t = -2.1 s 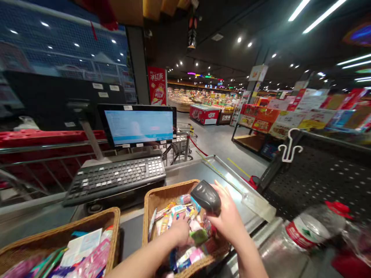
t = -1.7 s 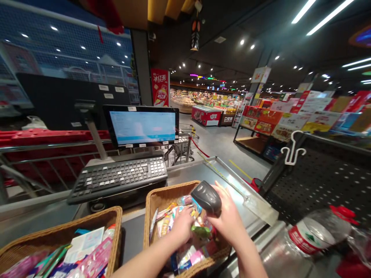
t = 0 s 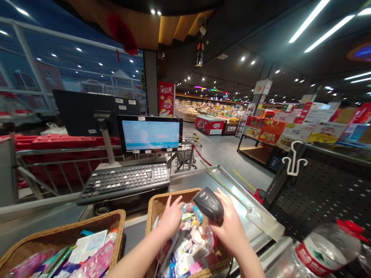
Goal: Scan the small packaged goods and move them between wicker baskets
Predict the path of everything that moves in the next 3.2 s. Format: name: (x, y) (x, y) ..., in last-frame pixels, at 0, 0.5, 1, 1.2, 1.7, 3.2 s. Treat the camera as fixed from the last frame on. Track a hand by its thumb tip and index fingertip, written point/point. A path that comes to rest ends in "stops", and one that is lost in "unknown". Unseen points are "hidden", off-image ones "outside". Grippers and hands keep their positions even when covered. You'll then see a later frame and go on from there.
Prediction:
black barcode scanner: (209, 205) (195, 204) (170, 213) (162, 218) (143, 226) (114, 243)
small light green packet: (181, 220) (170, 193) (146, 192) (138, 194) (117, 204) hidden
left hand: (184, 224)/(184, 218) (163, 197)/(167, 195) (141, 196)/(145, 194) (133, 198)/(138, 196) (114, 209)/(118, 206) (54, 242)/(61, 232)
right hand: (212, 218)/(207, 197) (200, 218)/(192, 197) (179, 229)/(166, 205) (171, 234)/(157, 209) (154, 244)/(138, 217) (124, 262)/(109, 238)

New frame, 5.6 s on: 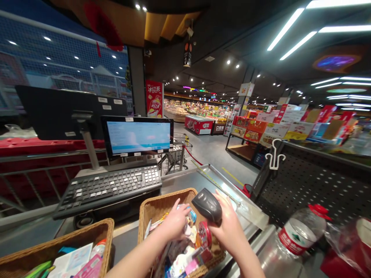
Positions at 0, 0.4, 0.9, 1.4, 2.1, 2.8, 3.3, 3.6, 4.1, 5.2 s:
black barcode scanner: (208, 206) (196, 203) (156, 198) (121, 220) (88, 250) outside outside (126, 240) (181, 214) (183, 207)
small pale pink and yellow packet: hidden (167, 206) (122, 195) (82, 204) (39, 231) outside hidden hidden hidden hidden
left hand: (188, 240)/(189, 228) (162, 213)/(161, 203) (114, 203)/(114, 191) (69, 214)/(69, 201) (14, 252)/(19, 234) outside outside (85, 266)/(90, 245) (164, 242)/(167, 237) (172, 239)/(169, 232)
right hand: (211, 221)/(205, 200) (198, 216)/(193, 196) (161, 213)/(153, 194) (130, 238)/(115, 216) (102, 270)/(81, 247) outside outside (133, 263)/(119, 238) (185, 230)/(180, 207) (188, 221)/(182, 201)

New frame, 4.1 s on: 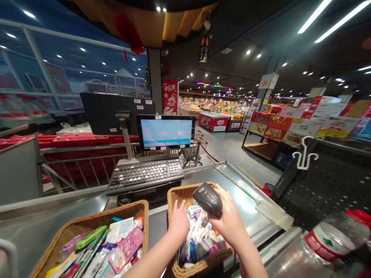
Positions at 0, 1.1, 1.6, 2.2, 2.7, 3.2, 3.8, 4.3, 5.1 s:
black barcode scanner: (208, 200) (209, 194) (215, 194) (197, 192) (163, 197) (156, 200) (148, 204) (132, 214) (168, 207)
yellow striped candy stick: hidden hidden (191, 202) (164, 184) (140, 186) (133, 188) (121, 198) (107, 232) hidden
left hand: (188, 224)/(190, 221) (194, 223)/(191, 217) (183, 209)/(185, 215) (149, 200)/(153, 198) (117, 207)/(123, 203) (108, 209)/(115, 205) (94, 224)/(102, 223) (73, 263)/(87, 254) (138, 225)/(140, 215)
right hand: (212, 213)/(206, 194) (214, 206)/(207, 189) (219, 206)/(213, 188) (203, 205)/(195, 188) (172, 210)/(159, 193) (166, 215)/(153, 198) (159, 217)/(144, 201) (143, 227)/(128, 214) (176, 219)/(164, 205)

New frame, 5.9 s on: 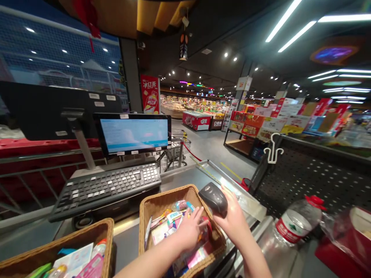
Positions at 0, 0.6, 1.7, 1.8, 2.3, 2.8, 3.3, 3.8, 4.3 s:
black barcode scanner: (214, 199) (212, 198) (204, 197) (200, 197) (159, 207) (142, 218) (125, 230) (100, 249) (83, 275)
round red candy tin: (205, 227) (196, 230) (177, 204) (167, 200) (121, 199) (97, 211) (66, 233) outside outside
left hand: (198, 237)/(209, 222) (195, 241)/(189, 220) (171, 201)/(171, 203) (161, 196)/(161, 200) (116, 193)/(121, 197) (96, 202)/(103, 205) (67, 225)/(77, 226) (27, 272)/(42, 270) outside
right hand: (217, 213)/(214, 194) (215, 210)/(211, 192) (207, 210)/(204, 191) (203, 209)/(199, 191) (170, 222)/(156, 203) (155, 234)/(137, 216) (138, 247)/(119, 228) (116, 266)/(94, 248) outside/(77, 274)

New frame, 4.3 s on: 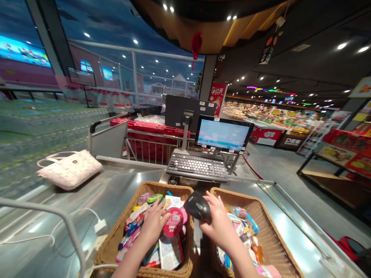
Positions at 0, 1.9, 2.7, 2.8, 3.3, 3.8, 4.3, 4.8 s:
black barcode scanner: (198, 207) (289, 221) (291, 223) (292, 222) (287, 218) (262, 194) (231, 192) (222, 194)
round red candy tin: (172, 222) hidden hidden hidden hidden hidden (179, 234) (179, 234)
pink candy stick pack: hidden hidden (252, 243) (253, 239) (251, 219) (225, 176) (203, 169) (194, 170)
right hand: (204, 222)/(195, 204) (296, 238)/(287, 217) (298, 240)/(290, 218) (298, 239)/(289, 217) (292, 232)/(285, 212) (266, 209)/(261, 191) (239, 208)/(227, 189) (230, 209)/(218, 190)

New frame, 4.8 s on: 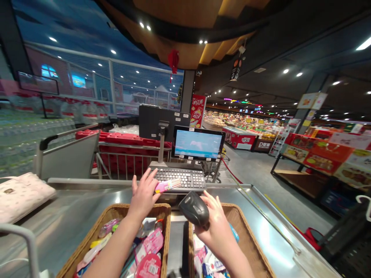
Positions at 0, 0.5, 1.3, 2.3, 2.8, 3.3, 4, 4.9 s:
black barcode scanner: (194, 210) (181, 215) (158, 234) (234, 222) (256, 223) (258, 222) (248, 215) (211, 208)
pink candy stick pack: (168, 185) (152, 198) (124, 239) (132, 247) (132, 247) (132, 247) (132, 247) hidden
long white packet with blue end: (229, 254) (229, 254) (229, 254) (229, 254) (229, 254) (227, 232) (223, 197) (187, 188)
left hand: (157, 191)/(160, 187) (141, 205)/(143, 201) (109, 252)/(114, 240) (210, 243)/(210, 232) outside/(227, 267) unknown
right hand: (202, 228)/(190, 206) (191, 232)/(178, 212) (167, 251)/(155, 231) (238, 239)/(231, 218) (260, 240)/(254, 220) (263, 236)/(257, 216) (252, 229)/(245, 209) (219, 225)/(208, 205)

